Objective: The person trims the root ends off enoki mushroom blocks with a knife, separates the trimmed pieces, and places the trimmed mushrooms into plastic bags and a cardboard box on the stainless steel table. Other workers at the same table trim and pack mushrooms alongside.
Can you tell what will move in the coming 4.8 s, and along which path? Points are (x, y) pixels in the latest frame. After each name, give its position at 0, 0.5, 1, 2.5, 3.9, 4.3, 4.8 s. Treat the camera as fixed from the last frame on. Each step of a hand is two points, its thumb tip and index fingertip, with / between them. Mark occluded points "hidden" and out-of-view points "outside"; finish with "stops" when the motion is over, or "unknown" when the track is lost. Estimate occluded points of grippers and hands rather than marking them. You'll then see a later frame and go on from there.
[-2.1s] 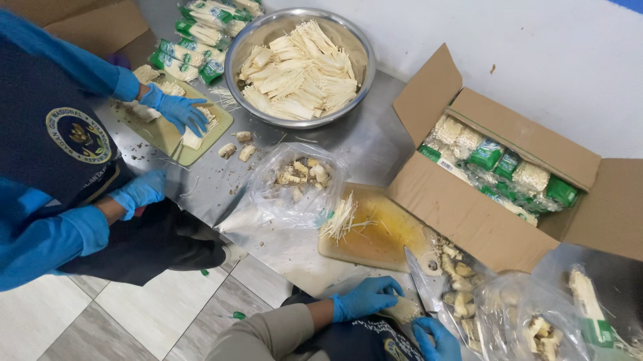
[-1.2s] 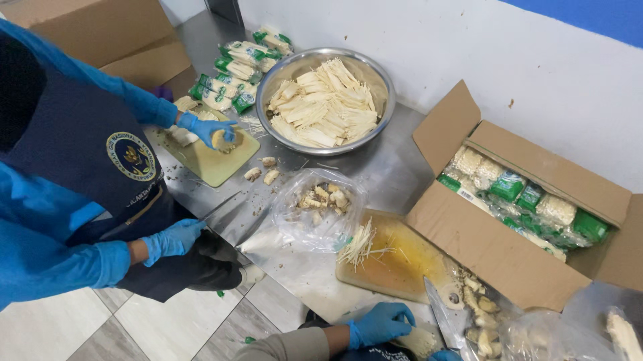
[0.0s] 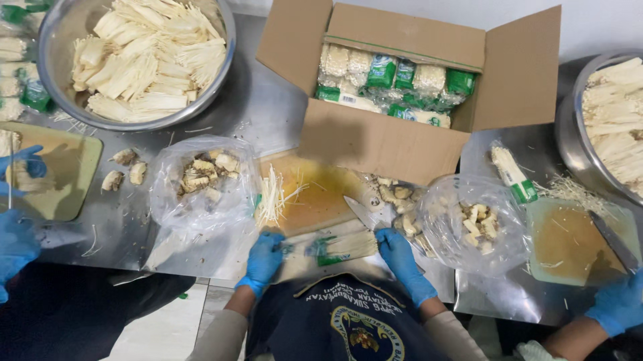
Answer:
enoki mushroom bunch: (340, 247) (340, 257) (329, 253) (333, 241) (390, 238) (354, 221) (342, 201)
green and clear plastic wrapper: (321, 249) (333, 254) (316, 253) (321, 235) (352, 268) (340, 258) (334, 253)
left hand: (280, 244)/(285, 236) (328, 252)/(320, 245) (301, 244)/(300, 233) (318, 243)/(331, 225) (362, 270)/(359, 253) (329, 241)/(324, 217) (335, 212)/(338, 186)
right hand: (380, 234)/(378, 230) (350, 253)/(343, 245) (336, 251)/(325, 241) (329, 254)/(326, 233) (403, 228)/(404, 219) (376, 197)/(366, 195) (366, 228)/(376, 211)

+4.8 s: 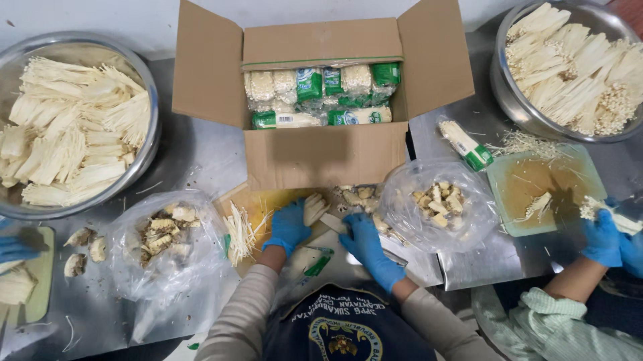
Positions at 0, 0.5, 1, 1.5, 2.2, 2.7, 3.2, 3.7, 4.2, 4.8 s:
steel kitchen knife: (345, 230) (358, 232) (340, 224) (336, 211) (335, 218) (332, 222) stops
enoki mushroom bunch: (310, 212) (308, 210) (310, 210) (311, 208) (296, 212) (320, 215) (545, 212) (491, 195) (491, 204) (491, 204)
enoki mushroom bunch: (308, 85) (308, 85) (308, 85) (308, 85) (308, 85) (308, 85) (308, 85) (308, 85) (305, 78) (308, 141)
green and clear plastic wrapper: (308, 85) (308, 85) (308, 85) (308, 85) (308, 85) (308, 85) (308, 85) (308, 85) (305, 78) (313, 142)
left hand: (307, 223)/(303, 198) (314, 226)/(298, 196) (323, 214)/(306, 191) (323, 214)/(307, 194) (306, 222)/(292, 194) (304, 194)/(324, 195) (260, 197)/(272, 185) (308, 115)/(308, 94) (317, 91)/(318, 91) (309, 136)/(305, 132)
right hand: (337, 232)/(343, 212) (368, 254)/(368, 232) (348, 244)/(349, 231) (336, 225)/(334, 220) (341, 229)/(340, 212) (322, 220)/(307, 209) (534, 214)/(539, 191) (484, 203)/(520, 183) (475, 195)/(488, 172) (388, 210)/(388, 183)

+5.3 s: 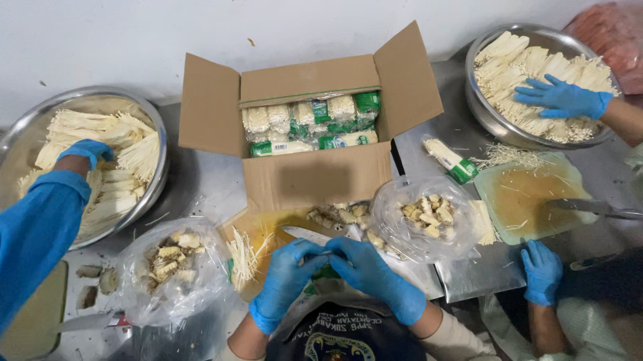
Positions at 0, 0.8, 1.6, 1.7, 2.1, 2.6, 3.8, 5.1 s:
steel kitchen knife: (316, 238) (316, 238) (316, 238) (316, 238) (316, 238) (316, 238) (316, 238) (324, 249)
enoki mushroom bunch: (320, 263) (314, 265) (308, 287) (307, 285) (313, 287) (316, 273) (316, 235) (283, 236)
green and clear plastic wrapper: (320, 263) (314, 265) (305, 279) (305, 276) (314, 276) (319, 262) (293, 276) (308, 277)
left hand: (325, 259)/(323, 252) (272, 265)/(271, 265) (293, 237)/(294, 241) (295, 235)/(296, 238) (308, 246)/(306, 229) (304, 258)/(293, 230) (274, 298)/(272, 272) (286, 249)/(269, 224)
right hand: (330, 260)/(327, 251) (360, 248)/(359, 253) (318, 272)/(313, 263) (318, 269)/(314, 257) (316, 261)/(309, 255) (338, 246)/(325, 239) (341, 216)/(330, 211) (337, 259)/(335, 242)

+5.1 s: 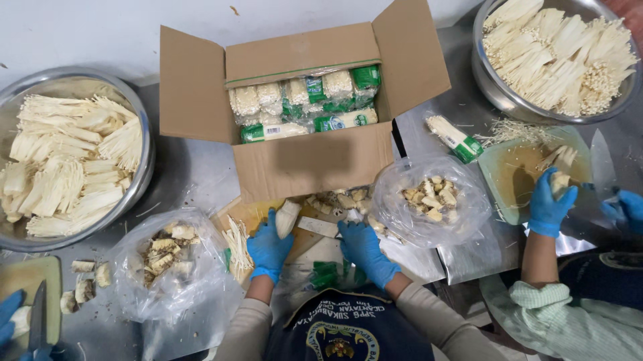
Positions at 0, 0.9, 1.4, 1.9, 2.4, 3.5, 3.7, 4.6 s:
steel kitchen knife: (330, 231) (329, 226) (319, 219) (332, 232) (325, 216) (336, 230) stops
enoki mushroom bunch: (286, 219) (294, 215) (295, 215) (294, 221) (280, 218) (483, 210) stops
left hand: (291, 232)/(271, 207) (315, 222)/(296, 196) (313, 218)/(297, 196) (309, 230)/(291, 199) (294, 223)/(274, 199) (261, 229)/(243, 205) (260, 224)/(246, 201) (294, 136)/(290, 120)
right hand: (344, 241)/(341, 223) (334, 243)/(336, 230) (319, 228)/(321, 221) (342, 246)/(344, 237) (321, 249)/(326, 219) (494, 203)/(503, 186) (489, 201)/(497, 182) (386, 240)/(381, 222)

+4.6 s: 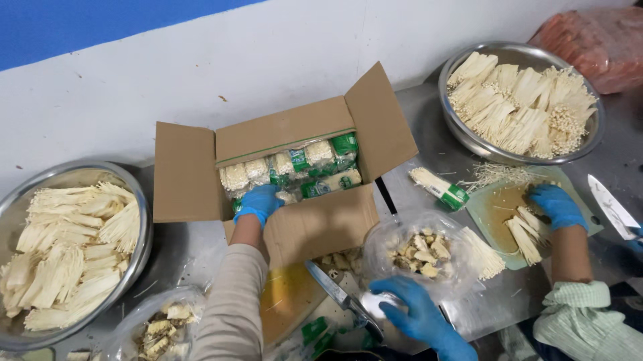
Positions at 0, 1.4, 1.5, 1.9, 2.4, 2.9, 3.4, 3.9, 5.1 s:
enoki mushroom bunch: (275, 199) (313, 350) (316, 355) (321, 355) outside (311, 353) (323, 325) (329, 305) (328, 308)
green and clear plastic wrapper: (269, 199) outside outside outside outside outside (322, 360) (328, 337) (327, 350)
left hand: (285, 199)/(280, 185) (313, 332)/(309, 319) (314, 335)/(312, 329) (314, 349)/(315, 342) (209, 358)/(215, 355) (289, 315)/(283, 296) (311, 312)/(307, 317) (325, 329)/(314, 322) (316, 328)/(308, 328)
right hand: (383, 304)/(375, 284) (321, 329)/(318, 324) (321, 332)/(322, 327) (322, 311)/(323, 318) (368, 323)/(372, 318) (324, 320)/(307, 322) (344, 283)/(317, 290) (343, 275)/(321, 278) (345, 268)/(325, 267)

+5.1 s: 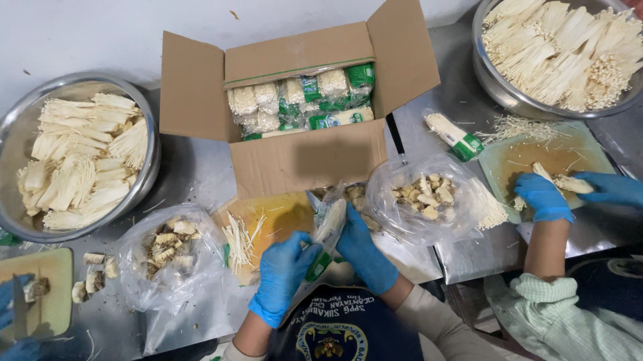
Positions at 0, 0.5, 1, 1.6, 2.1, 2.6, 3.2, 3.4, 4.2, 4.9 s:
steel kitchen knife: (314, 203) (314, 203) (314, 203) (314, 203) (314, 203) (314, 203) (314, 203) (323, 216) (331, 225) (321, 222)
enoki mushroom bunch: (328, 233) (325, 239) (333, 250) (352, 216) (361, 209) (314, 250) (251, 251) (243, 249) (296, 230) (299, 221)
green and clear plastic wrapper: (323, 246) (323, 254) (330, 260) (304, 253) (295, 278) (263, 261) stops
left hand: (314, 245)/(306, 245) (316, 238)/(309, 239) (318, 250)/(317, 243) (292, 283)/(292, 254) (285, 286)/(285, 254) (289, 234)/(321, 230) (245, 244)/(256, 225) (232, 241)/(246, 223) (312, 221)/(307, 211) (313, 229)/(296, 201)
right hand: (348, 202)/(328, 201) (343, 213)/(326, 211) (338, 226)/(329, 222) (376, 190)/(365, 187) (390, 185)/(380, 177) (310, 274)/(295, 267) (300, 248)/(292, 213) (305, 228)/(288, 213) (340, 238)/(347, 229) (338, 236)/(337, 230)

